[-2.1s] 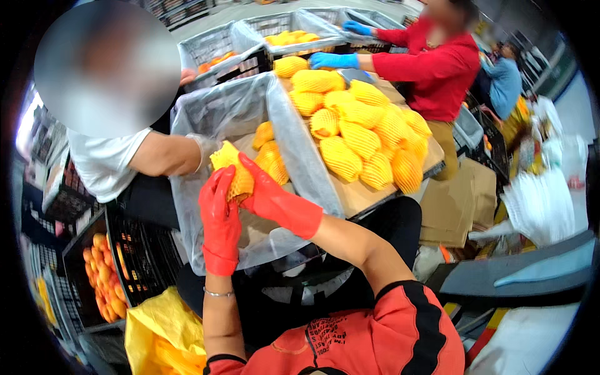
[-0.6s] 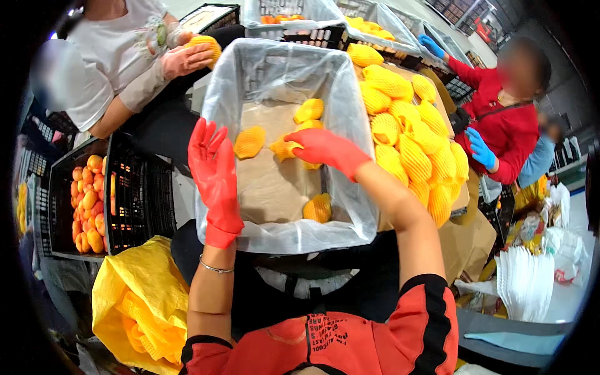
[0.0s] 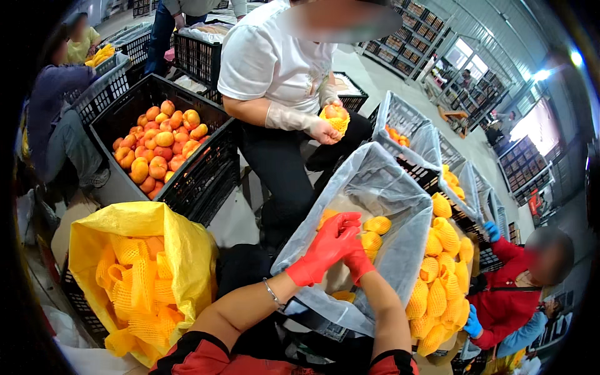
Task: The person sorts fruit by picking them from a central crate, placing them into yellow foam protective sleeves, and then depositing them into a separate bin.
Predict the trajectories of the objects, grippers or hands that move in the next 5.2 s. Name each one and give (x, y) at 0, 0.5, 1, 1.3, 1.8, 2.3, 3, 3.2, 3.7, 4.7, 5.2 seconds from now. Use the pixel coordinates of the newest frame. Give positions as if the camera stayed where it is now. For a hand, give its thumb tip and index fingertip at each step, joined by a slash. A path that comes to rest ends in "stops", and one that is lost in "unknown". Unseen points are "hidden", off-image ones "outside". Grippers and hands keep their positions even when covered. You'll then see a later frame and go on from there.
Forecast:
peach in yellow foam sleeve: (359, 238) (369, 237) (369, 248) (361, 254) (356, 259) (367, 250) (355, 254) (356, 254) (359, 242) (460, 287) (454, 290)
left hand: (356, 231)/(357, 215) (367, 263)/(377, 227) (365, 269)/(379, 242) (354, 256)/(366, 243) (359, 240)/(361, 239) (356, 271)/(374, 237) (351, 234)/(355, 232) (351, 246)/(360, 239) (341, 250)/(369, 232) (331, 250)/(342, 243) (325, 258)/(336, 249)
right hand: (334, 237)/(337, 233) (388, 232)/(379, 219) (384, 244)/(377, 229) (373, 245)/(364, 233) (377, 244)/(353, 234) (380, 245)/(389, 228) (380, 242)/(354, 231) (381, 241)/(359, 231) (368, 235)/(359, 223) (466, 283)/(474, 282) (456, 286)/(461, 289)

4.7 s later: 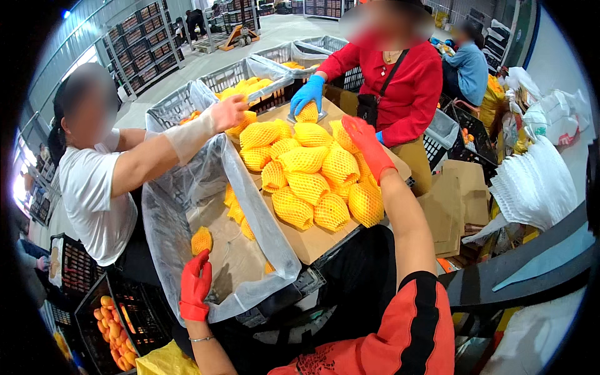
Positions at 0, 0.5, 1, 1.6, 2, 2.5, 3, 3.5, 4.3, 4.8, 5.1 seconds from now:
peach in yellow foam sleeve: (247, 228) (247, 228) (247, 228) (247, 228) (255, 239) (169, 260) (177, 255) (168, 276) (166, 264) (165, 278) (175, 284)
left hand: (210, 265)/(207, 252) (217, 272)/(214, 258) (203, 255)/(195, 242) (188, 249)/(187, 236) (189, 248)/(187, 236) (215, 261)/(185, 235) (220, 262)/(200, 237) (195, 263)/(187, 251) (217, 267)/(187, 238) (191, 269)/(183, 250) (195, 265)/(190, 260)
right hand: (342, 127)/(351, 114) (340, 138)/(354, 131) (299, 136)/(295, 125) (257, 224)/(259, 217) (258, 233)/(255, 227) (206, 214)/(196, 223) (214, 219)/(205, 216) (201, 239)/(191, 240) (209, 223)/(202, 209) (199, 241)/(188, 243) (204, 243)/(195, 253)

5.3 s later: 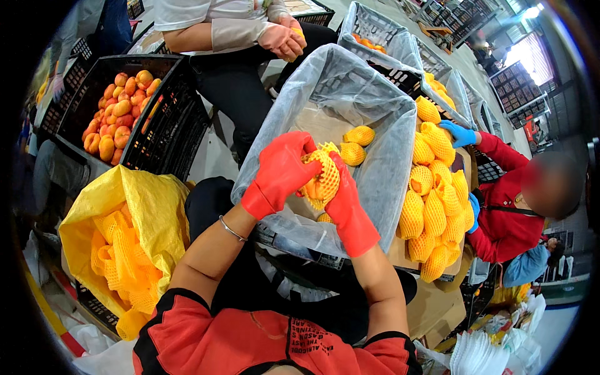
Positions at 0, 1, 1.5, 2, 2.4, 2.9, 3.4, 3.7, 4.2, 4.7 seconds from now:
peach in yellow foam sleeve: (322, 176) (506, 253) hidden hidden hidden hidden hidden hidden hidden hidden
peach in yellow foam sleeve: (352, 154) (352, 154) (352, 154) (351, 161) (349, 165) (330, 127) (346, 149) (330, 154) (335, 162) (342, 159)
left hand: (312, 165)/(312, 150) (320, 186)/(343, 155) (309, 187)/(329, 162) (324, 178)/(337, 154) (333, 195)/(340, 175) (326, 165)/(330, 133) (335, 174)/(347, 146) (322, 163)/(325, 145) (330, 167)/(334, 141) (343, 180)/(353, 143)
right hand: (339, 154)/(313, 148) (476, 227)/(490, 231) (466, 223)/(473, 218) (335, 140)/(336, 132) (352, 166)/(358, 151) (322, 138)/(332, 135) (372, 147)/(344, 134) (356, 145)/(328, 137) (359, 149)/(332, 139) (370, 151)/(345, 132)

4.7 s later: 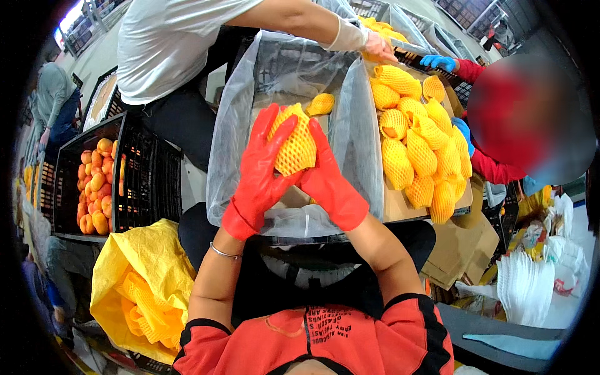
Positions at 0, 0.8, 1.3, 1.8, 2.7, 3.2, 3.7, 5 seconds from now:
peach in yellow foam sleeve: (293, 142) (291, 140) (464, 165) (455, 115) hidden hidden hidden hidden
peach in yellow foam sleeve: (322, 199) (322, 199) (322, 199) (322, 199) (325, 206) (301, 187) (293, 144) (279, 133)
left hand: (300, 162)/(293, 122) (273, 163)/(286, 132) (277, 182)/(285, 157) (273, 183)/(277, 162) (267, 144)/(262, 117) (271, 147)/(274, 128) (309, 176)/(297, 123) (281, 161)/(270, 115)
right hand: (318, 122)/(288, 114) (307, 123)/(288, 118) (457, 158)/(472, 154) (442, 123)/(461, 107) (319, 195)/(312, 188) (308, 196)/(302, 175) (317, 115)/(286, 119) (321, 126)/(298, 113)

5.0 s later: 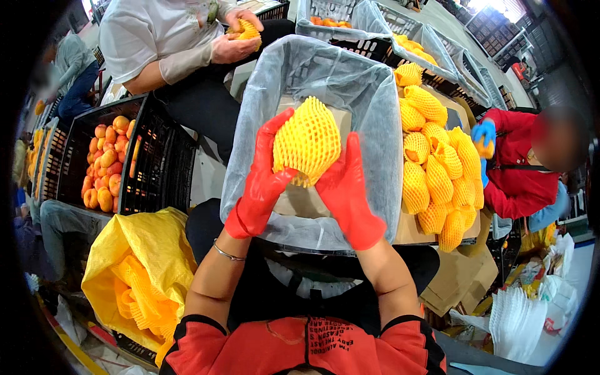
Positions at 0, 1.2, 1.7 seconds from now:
peach in yellow foam sleeve: (307, 142) (391, 161) (469, 121)
left hand: (306, 172)/(298, 122) (305, 173)/(320, 147) (289, 191)/(292, 174)
right hand: (348, 140)/(326, 123) (372, 150)/(372, 131) (430, 120)/(446, 101)

